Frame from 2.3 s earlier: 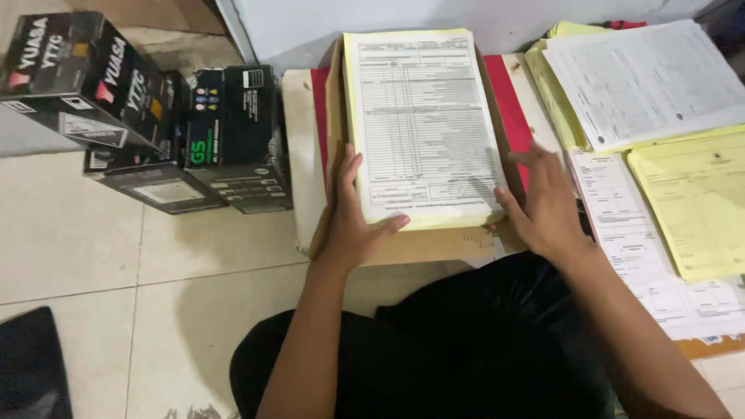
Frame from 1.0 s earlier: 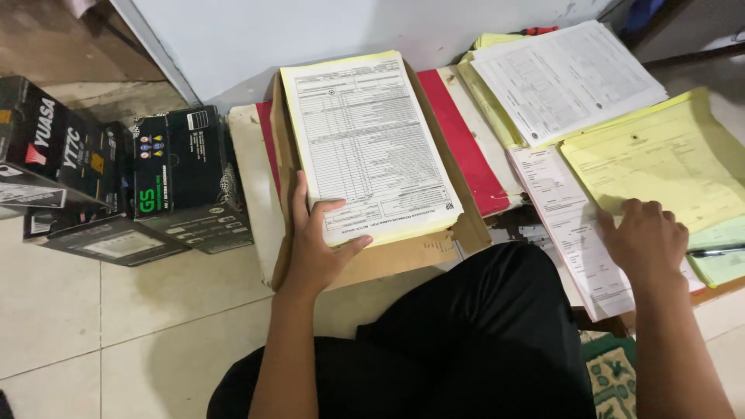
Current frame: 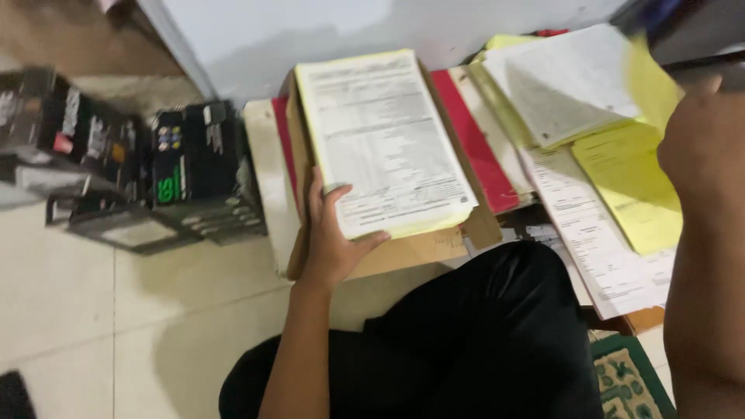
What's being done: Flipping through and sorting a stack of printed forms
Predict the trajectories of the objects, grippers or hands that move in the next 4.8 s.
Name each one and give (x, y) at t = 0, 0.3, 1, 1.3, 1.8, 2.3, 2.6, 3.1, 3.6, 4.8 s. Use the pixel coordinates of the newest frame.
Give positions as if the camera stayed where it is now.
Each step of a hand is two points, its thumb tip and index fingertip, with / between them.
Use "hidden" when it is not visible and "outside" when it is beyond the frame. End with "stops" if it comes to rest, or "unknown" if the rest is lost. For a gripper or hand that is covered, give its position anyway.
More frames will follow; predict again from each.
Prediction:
yellow printed form: (658, 87) (501, 64) (370, 137) (371, 138) (380, 140) (382, 131) (382, 130) (391, 139) (391, 139) hidden
white form with two tables: (568, 81) (568, 81) (568, 81) (568, 81) (568, 81) (568, 81) (568, 81) (568, 81) (600, 81) (377, 144)
left hand: (388, 239)/(349, 191) (389, 236)/(356, 193) (393, 239)/(320, 175) (391, 236)/(330, 175) (385, 236)/(342, 178) (347, 131)/(311, 120) (360, 139)/(317, 117) (378, 198)/(331, 157) (388, 225)/(339, 183) (391, 234)/(325, 177)
right hand: (687, 127)/(701, 113) (486, 138)/(490, 133) (427, 209)/(414, 189) (434, 208)/(438, 162) (452, 220)/(462, 160) (451, 130)/(452, 102) (430, 132)/(436, 109) (520, 127)/(540, 103) (557, 108)/(556, 102) (428, 214)/(424, 195)

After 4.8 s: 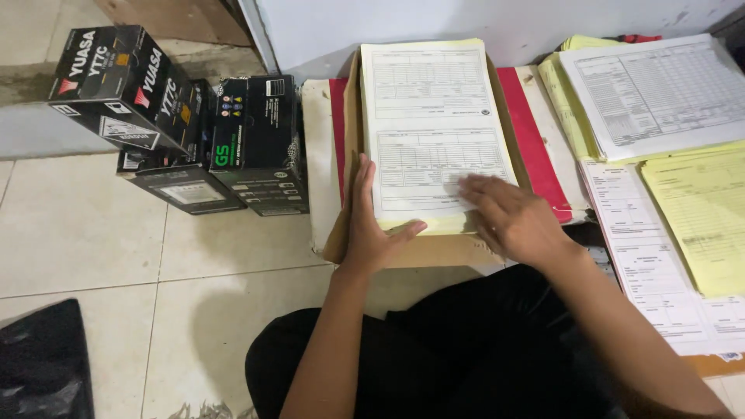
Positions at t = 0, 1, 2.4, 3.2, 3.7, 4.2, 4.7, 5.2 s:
white form with two tables: (433, 128) (461, 127) (407, 129) (407, 129) hidden hidden hidden hidden
yellow form with long table: (708, 219) (708, 219) outside (475, 112) (424, 129) (430, 129) (439, 127) (439, 128)
left hand: (429, 225)/(371, 158) (428, 227)/(400, 183) (426, 228)/(393, 182) (425, 220)/(366, 159) (427, 220)/(364, 158) (422, 221)/(374, 163) (425, 223)/(394, 172) (422, 219)/(404, 182)
right hand: (470, 211)/(470, 191) (493, 222)/(525, 166) outside (451, 197)/(446, 198) (430, 206)/(424, 173) (465, 183)/(466, 139) (488, 222)/(512, 158) (637, 189)/(700, 179)

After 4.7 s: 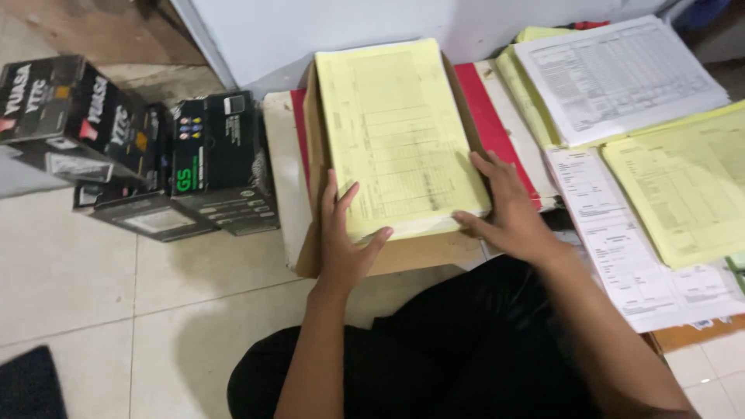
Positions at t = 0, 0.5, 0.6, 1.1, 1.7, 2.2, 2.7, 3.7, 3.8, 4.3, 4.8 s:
white form with dense table: (619, 79) (619, 79) (619, 79) (619, 79) (608, 81) (436, 116) (392, 142) (399, 146) stops
left hand: (394, 233)/(357, 186) (391, 230)/(369, 194) (391, 230)/(369, 197) (389, 233)/(370, 200) (392, 232)/(359, 195) (384, 230)/(350, 190) (387, 230)/(326, 178) (391, 231)/(365, 206) (392, 232)/(365, 209) (397, 234)/(365, 212) (394, 234)/(362, 207)
right hand: (455, 226)/(472, 161) (594, 178)/(649, 164) (618, 195)/(678, 184) (568, 125)/(586, 97) (576, 108)/(580, 96) (434, 202)/(429, 196) (447, 212)/(442, 210) (451, 215)/(475, 170) (445, 222)/(471, 175) (441, 223)/(468, 180) (483, 212)/(525, 164)

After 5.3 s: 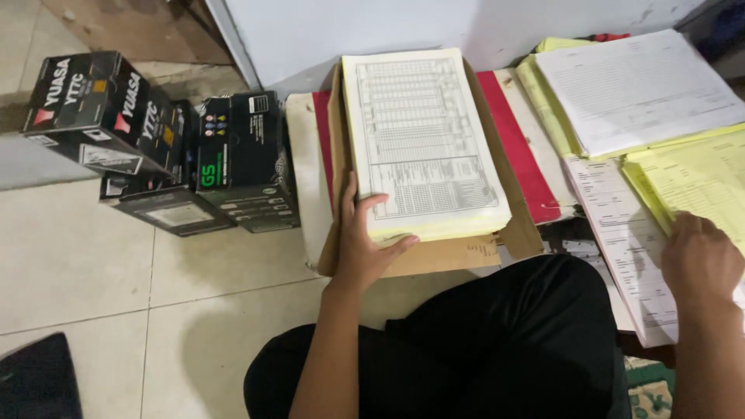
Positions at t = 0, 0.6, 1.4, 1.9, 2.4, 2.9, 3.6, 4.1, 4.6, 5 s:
yellow form with two tables: (695, 186) (711, 147) (418, 143) stops
white form with faint lines: (638, 91) (638, 91) (638, 91) (638, 91) (638, 91) (638, 91) (638, 91) (645, 88) (495, 85) (416, 162)
left hand: (416, 240)/(385, 201) (419, 241)/(382, 190) (413, 234)/(338, 178) (415, 236)/(340, 178) (409, 229)/(356, 173) (412, 231)/(365, 178) (409, 232)/(373, 181) (408, 234)/(373, 182) (412, 232)/(353, 176) (408, 233)/(351, 178)
right hand: (682, 218)/(686, 232) (693, 207)/(705, 186) (446, 207)/(422, 199) (434, 222)/(418, 203) (469, 204)/(482, 174) (475, 224)/(501, 177) (633, 152)/(681, 138) (609, 130)/(616, 119) (520, 166)/(514, 161) (507, 191)/(500, 188)

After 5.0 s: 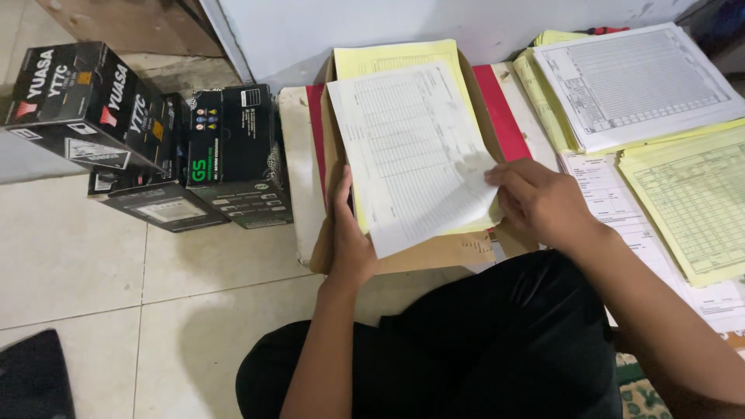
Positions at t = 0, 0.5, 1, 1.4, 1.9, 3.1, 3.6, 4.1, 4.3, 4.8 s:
white form with faint lines: (413, 157) (413, 141) (419, 132) (415, 133) (425, 130) (421, 135) (420, 135) (416, 137) (413, 138) (420, 140)
left hand: (405, 229)/(348, 174) (403, 232)/(377, 189) (411, 228)/(360, 172) (408, 225)/(359, 169) (377, 94)/(342, 87) (399, 239)/(386, 173) (400, 239)/(385, 170) (403, 239)/(387, 166) (400, 243)/(390, 171) (411, 241)/(388, 167)
right hand: (504, 186)/(497, 183) (459, 239)/(461, 200) (441, 235)/(441, 190) (472, 202)/(474, 165) (489, 113)/(496, 99) (437, 42)/(451, 27) (436, 39)/(447, 44) (469, 196)/(498, 160) (448, 228)/(485, 158) (457, 239)/(488, 155)

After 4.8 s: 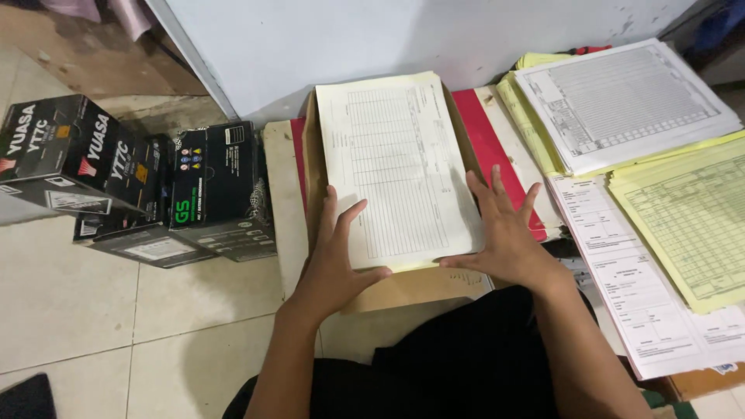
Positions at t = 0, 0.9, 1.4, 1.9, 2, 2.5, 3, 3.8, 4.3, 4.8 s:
yellow form with dense grid: (693, 221) (693, 221) (693, 221) (693, 221) (693, 221) (693, 221) (693, 221) (723, 191) (710, 123) (411, 147)
left hand: (391, 272)/(366, 198) (390, 275)/(371, 205) (386, 238)/(347, 182) (375, 229)/(337, 183) (375, 228)/(337, 183) (356, 175)/(325, 151) (343, 170)/(309, 142) (365, 242)/(326, 205) (381, 261)/(326, 206) (386, 261)/(315, 204)
right hand: (442, 266)/(469, 179) (439, 269)/(455, 171) (435, 266)/(456, 173) (443, 259)/(461, 171) (442, 256)/(462, 172) (458, 187)/(466, 147) (501, 165)/(504, 132) (646, 219)/(658, 228) (702, 165)/(692, 169) (412, 229)/(402, 223)

